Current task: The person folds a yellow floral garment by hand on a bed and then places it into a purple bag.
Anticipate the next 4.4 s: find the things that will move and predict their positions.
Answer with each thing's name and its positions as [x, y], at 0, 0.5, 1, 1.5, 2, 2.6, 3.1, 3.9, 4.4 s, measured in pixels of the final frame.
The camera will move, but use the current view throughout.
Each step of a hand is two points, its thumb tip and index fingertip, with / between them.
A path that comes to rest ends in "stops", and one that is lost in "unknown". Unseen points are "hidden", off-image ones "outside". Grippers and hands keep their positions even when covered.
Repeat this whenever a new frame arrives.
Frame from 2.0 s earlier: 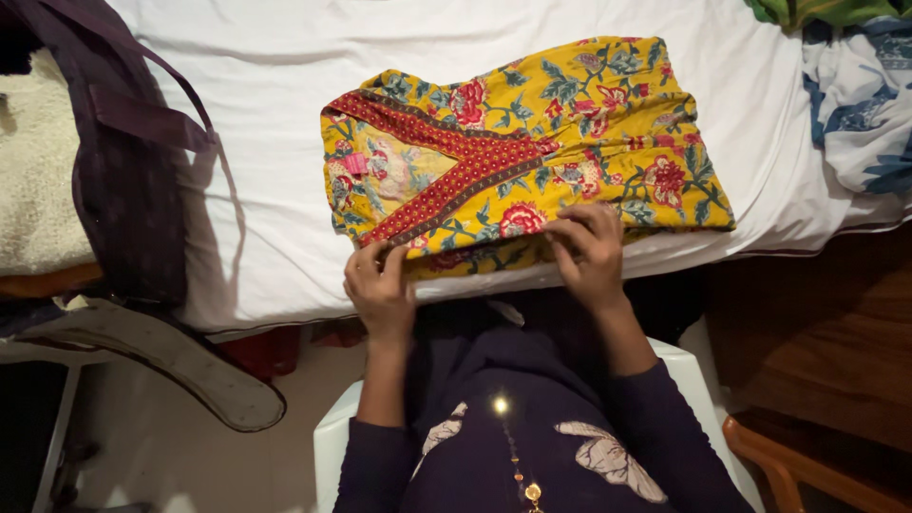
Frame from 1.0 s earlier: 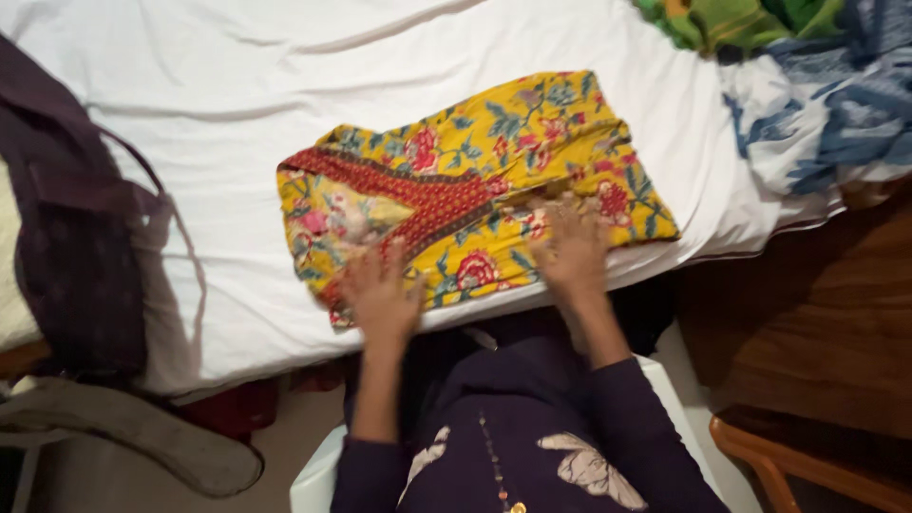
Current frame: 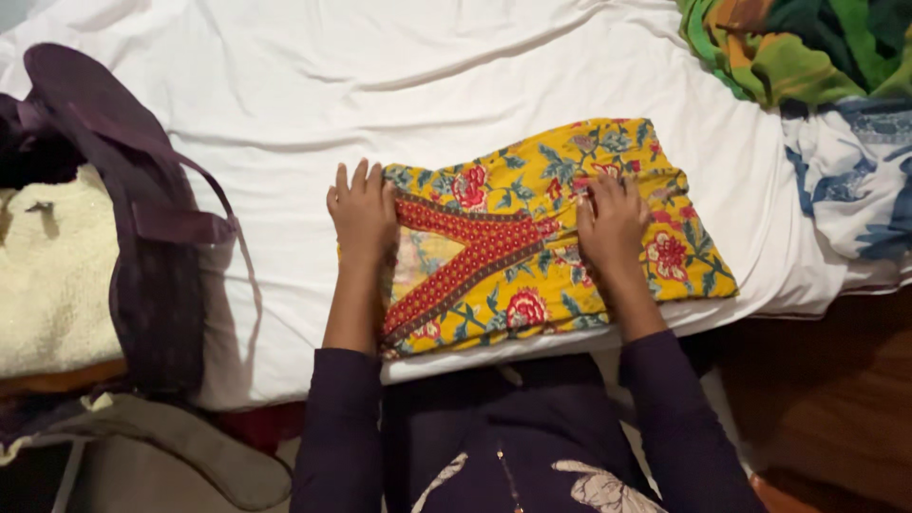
yellow floral garment with red neckline: [534, 237] [531, 238] [532, 235] [525, 235] [529, 240] [513, 225] [516, 224] [514, 221] [506, 222]
left hand: [390, 185]/[380, 165] [402, 160]/[394, 162] [400, 176]/[383, 182] [381, 179]/[373, 197] [374, 182]/[357, 198] [465, 192]/[453, 167] [450, 187]/[438, 159] stops
right hand: [575, 203]/[584, 180] [477, 168]/[483, 161] [479, 150]/[490, 151] [511, 127]/[528, 134] [525, 111]/[539, 124] [473, 195]/[477, 163] [594, 117]/[594, 97] [636, 90]/[636, 92] [628, 106]/[637, 114]

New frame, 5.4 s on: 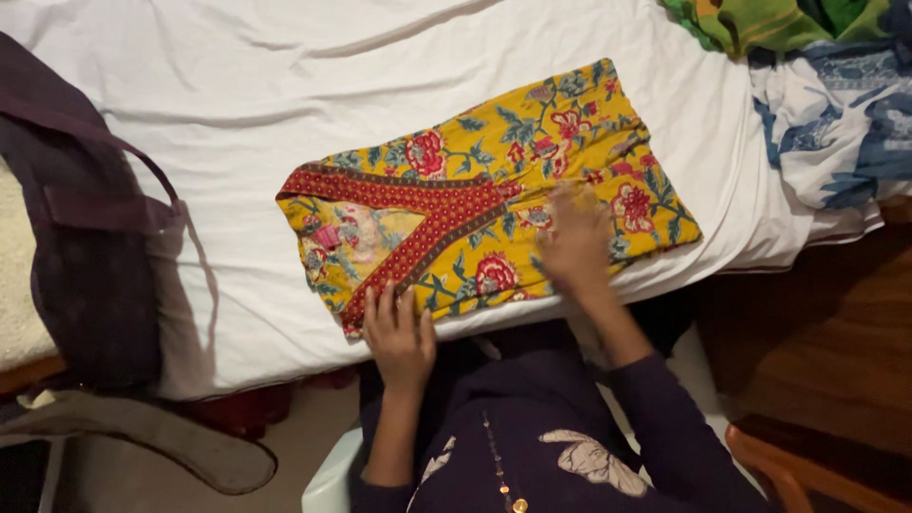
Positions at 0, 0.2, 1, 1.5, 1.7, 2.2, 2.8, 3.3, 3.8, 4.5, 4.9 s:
left hand: [426, 311]/[409, 288] [398, 331]/[378, 308] [364, 325]/[352, 317] [381, 326]/[370, 314] [392, 322]/[368, 303] [415, 309]/[385, 314] [376, 311]/[373, 295] [396, 323]/[380, 303] [373, 341]/[371, 323] [390, 307]/[340, 280] [355, 334]/[340, 305]
right hand: [537, 237]/[560, 191] [617, 218]/[645, 184] [488, 320]/[487, 302] [422, 325]/[421, 307] [413, 303]/[417, 292] [413, 297]/[414, 285] [421, 339]/[424, 321] [443, 305]/[431, 310] [433, 334]/[424, 333] [483, 280]/[482, 269] [484, 310]/[479, 301]

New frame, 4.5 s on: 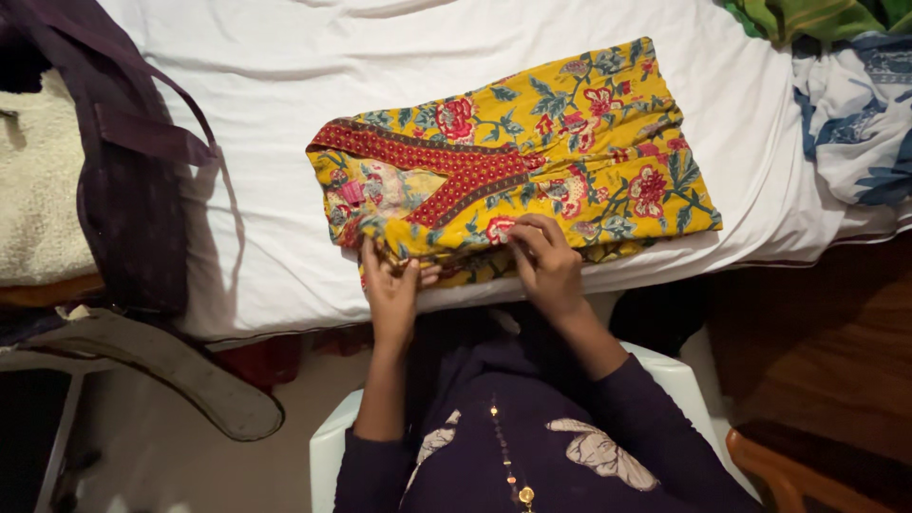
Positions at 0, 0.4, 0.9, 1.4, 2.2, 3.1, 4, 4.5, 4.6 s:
yellow floral garment with red neckline: [516, 165] [519, 169] [517, 176] [521, 181] [524, 191] [474, 212] [477, 180] [479, 194] [478, 194]
left hand: [415, 266]/[369, 236] [378, 292]/[366, 261] [386, 298]/[354, 276] [493, 285]/[488, 257] [548, 258]/[561, 262] [379, 154]/[402, 142] [399, 245]/[407, 242] [412, 263]/[399, 232] [429, 254]/[407, 222]
right hand: [512, 243]/[513, 231] [509, 273]/[507, 263] [521, 284]/[524, 266] [615, 281]/[654, 250] [484, 152]/[489, 104] [592, 77]/[558, 98] [563, 222]/[552, 214] [566, 242]/[588, 227] [548, 236]/[588, 199]

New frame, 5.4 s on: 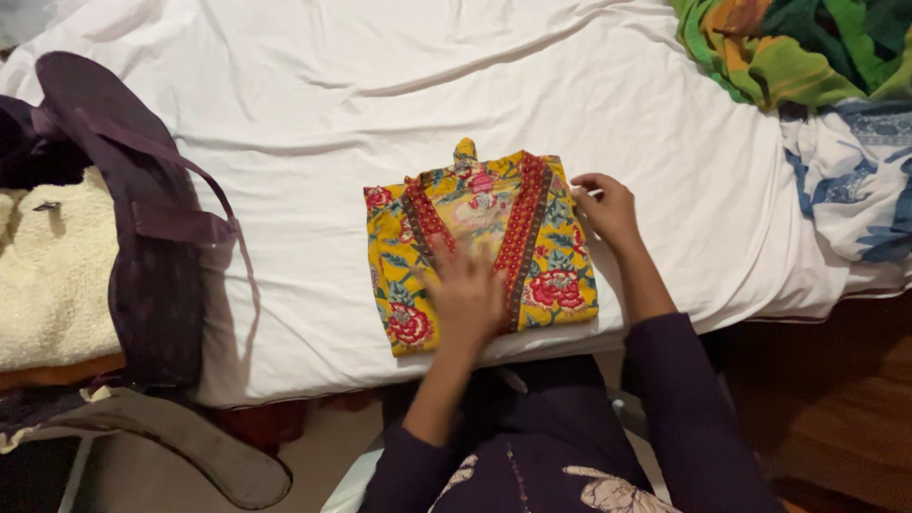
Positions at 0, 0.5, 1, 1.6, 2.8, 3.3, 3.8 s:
yellow floral garment with red neckline: [479, 252] [483, 254] [479, 254] [460, 254] outside [23, 280] [78, 291]
left hand: [502, 274]/[481, 242] [583, 325]/[581, 281] [519, 336]/[516, 299] [388, 270]/[335, 264] outside outside [83, 278]/[10, 233]
right hand: [577, 190]/[576, 180] [550, 185]/[561, 175] [424, 262]/[417, 231] [529, 220]/[585, 183] outside [84, 309]/[73, 190] [165, 331]/[67, 260]

